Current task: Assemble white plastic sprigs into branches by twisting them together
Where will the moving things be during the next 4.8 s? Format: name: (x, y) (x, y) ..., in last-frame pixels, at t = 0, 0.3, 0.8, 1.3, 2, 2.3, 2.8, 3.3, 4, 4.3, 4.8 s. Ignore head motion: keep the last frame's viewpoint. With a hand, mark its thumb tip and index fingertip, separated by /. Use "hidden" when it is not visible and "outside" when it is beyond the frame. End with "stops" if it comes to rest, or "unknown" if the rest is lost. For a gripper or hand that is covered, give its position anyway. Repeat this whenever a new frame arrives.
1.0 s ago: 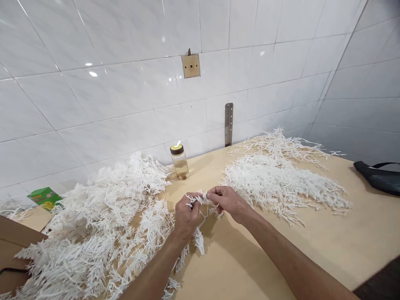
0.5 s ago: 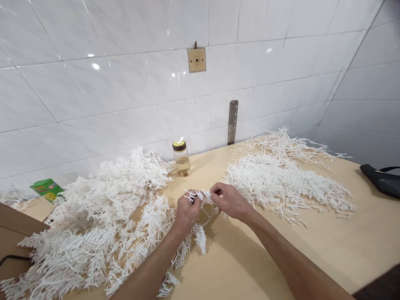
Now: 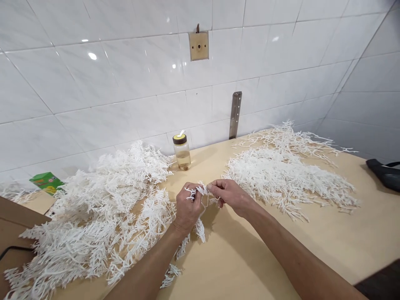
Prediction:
right hand: (207, 188)/(212, 195) (209, 187)/(210, 193) (233, 174)/(231, 174) (206, 189)/(204, 192) (225, 178)/(222, 185) (223, 176)/(224, 178) (208, 189)/(208, 195) (228, 176)/(228, 177) (207, 188)/(206, 193) (209, 187)/(208, 192) (221, 175)/(222, 182)

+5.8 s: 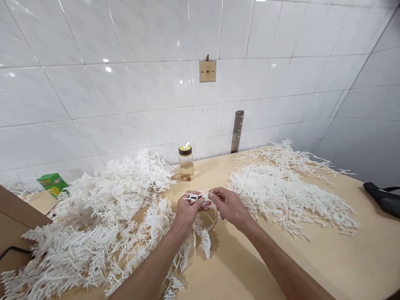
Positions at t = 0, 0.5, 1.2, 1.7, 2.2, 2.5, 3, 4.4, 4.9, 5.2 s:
left hand: (208, 197)/(201, 195) (207, 197)/(207, 201) (207, 201)/(207, 203) (209, 196)/(207, 203) (207, 198)/(209, 200) (207, 200)/(208, 202) (209, 203)/(204, 210) (206, 198)/(203, 206) stops
right hand: (211, 194)/(210, 196) (217, 189)/(213, 188) (215, 193)/(212, 192) (213, 197)/(212, 192) (213, 194)/(213, 202) (214, 197)/(211, 201) (228, 190)/(224, 192) (236, 188)/(233, 188) (210, 198)/(210, 204) (210, 201)/(208, 204)

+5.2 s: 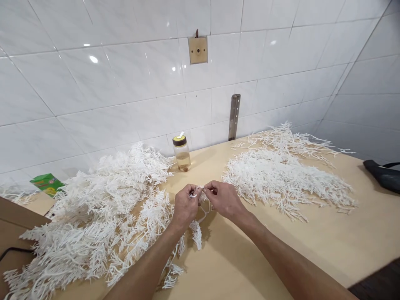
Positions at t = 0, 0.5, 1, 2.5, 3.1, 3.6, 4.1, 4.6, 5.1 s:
white plastic branch: (202, 210) (201, 206) (202, 211) (201, 209) (202, 207) (200, 205) (198, 213) (200, 202) (189, 207)
left hand: (202, 188)/(201, 194) (198, 187)/(195, 194) (203, 187)/(201, 191) (203, 188)/(202, 191) (199, 194)/(201, 192) (197, 182)/(196, 186) (200, 186)/(199, 189) (197, 175)/(193, 180) (177, 171)/(186, 174)
right hand: (207, 190)/(204, 194) (225, 179)/(223, 181) (209, 186)/(208, 192) (203, 193)/(202, 199) (207, 198)/(205, 199) (242, 169)/(244, 169) (199, 193)/(204, 203) (230, 177)/(232, 178) (201, 195)/(201, 192)

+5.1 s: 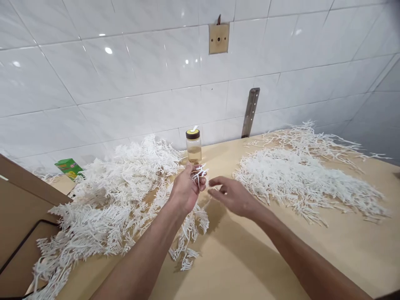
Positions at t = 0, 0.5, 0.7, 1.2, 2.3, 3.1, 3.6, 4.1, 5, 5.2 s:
white plastic branch: (201, 198) (215, 196) (233, 198) (243, 193) (238, 183) (233, 184) (224, 185) (220, 191) (219, 201) (220, 203)
left hand: (190, 163)/(199, 166) (202, 163)/(203, 162) (215, 175)/(213, 176) (218, 178)/(219, 184) (225, 192)/(222, 195) (213, 187)/(217, 189) (211, 183)/(208, 185) (206, 184)/(204, 185) (213, 183)/(210, 190) (213, 182)/(211, 190)
right hand: (213, 188)/(212, 186) (219, 179)/(221, 184) (222, 176)/(223, 180) (234, 173)/(232, 176) (231, 170)/(232, 171) (230, 169)/(230, 171) (223, 176)/(222, 181) unknown

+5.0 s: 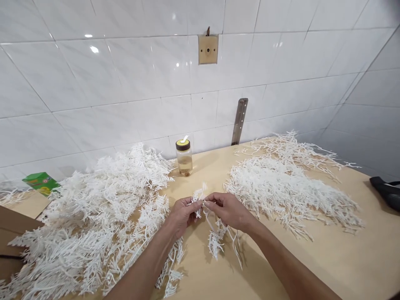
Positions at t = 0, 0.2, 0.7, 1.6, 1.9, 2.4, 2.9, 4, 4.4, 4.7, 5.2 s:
white plastic branch: (211, 221) (212, 224) (213, 223) (212, 221) (214, 221) (211, 216) (206, 209) (200, 204) (207, 211) (209, 211) (208, 214)
left hand: (204, 202)/(202, 208) (204, 201)/(203, 208) (207, 202)/(202, 212) (207, 202)/(201, 211) (209, 204)/(201, 213) (204, 201)/(198, 210) (205, 201)/(198, 210) (202, 199)/(195, 209) (197, 196)/(191, 205) (200, 200)/(197, 202) (203, 201)/(200, 205)
right hand: (207, 203)/(206, 207) (205, 206)/(207, 212) (211, 206)/(211, 212) (209, 202)/(207, 207) (218, 194)/(217, 199) (210, 200)/(209, 203) (207, 203)/(207, 209) (204, 209)/(201, 217) (215, 200)/(216, 204) (234, 186)/(233, 183) (205, 205)/(206, 212)

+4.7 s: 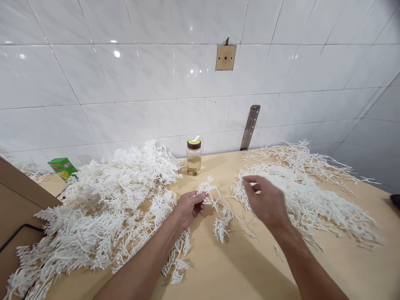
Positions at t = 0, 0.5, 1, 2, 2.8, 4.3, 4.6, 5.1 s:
white plastic branch: (216, 207) (215, 209) (203, 216) (212, 209) (212, 207) (216, 221) (211, 228) (212, 227)
left hand: (209, 194)/(205, 197) (211, 195)/(207, 200) (208, 194)/(200, 202) (209, 195)/(203, 202) (209, 196)/(203, 200) (213, 197)/(209, 204) (215, 199)/(208, 204) (214, 193)/(207, 201)
right hand: (243, 184)/(242, 182) (213, 200)/(213, 207) (209, 209)/(208, 216) (210, 204)/(211, 212) (214, 203)/(216, 210) (217, 200)/(221, 206) (219, 195)/(224, 200) (219, 198)/(220, 203)

